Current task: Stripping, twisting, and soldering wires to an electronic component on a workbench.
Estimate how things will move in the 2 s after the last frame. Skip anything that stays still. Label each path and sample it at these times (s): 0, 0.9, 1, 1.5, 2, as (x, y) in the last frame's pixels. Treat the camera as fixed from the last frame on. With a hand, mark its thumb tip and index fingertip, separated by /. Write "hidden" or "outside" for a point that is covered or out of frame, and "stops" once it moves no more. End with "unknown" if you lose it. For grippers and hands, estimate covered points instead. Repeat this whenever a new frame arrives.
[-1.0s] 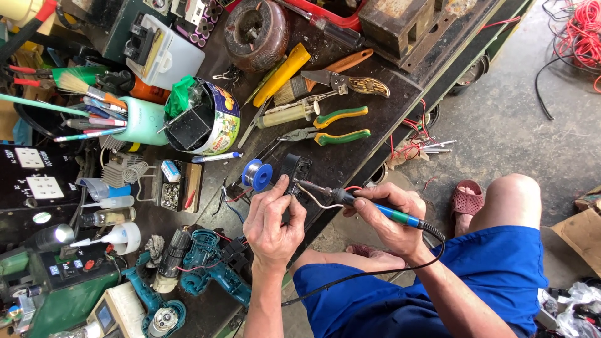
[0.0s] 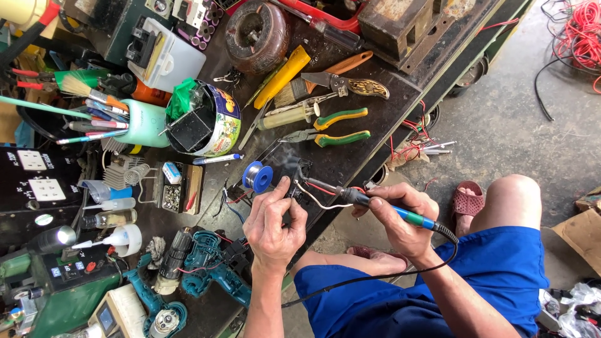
blue and green soldering iron: (376, 204) (324, 158) (324, 158) (324, 155) (332, 158)
left hand: (289, 197)/(292, 204) (290, 200)/(287, 208) (290, 199)/(286, 208) (281, 203)/(279, 202) (251, 167)/(259, 169)
right hand: (368, 200)/(367, 194) (317, 165)/(309, 153) (316, 165)/(308, 154) (310, 166)/(310, 150) (315, 172)/(321, 157)

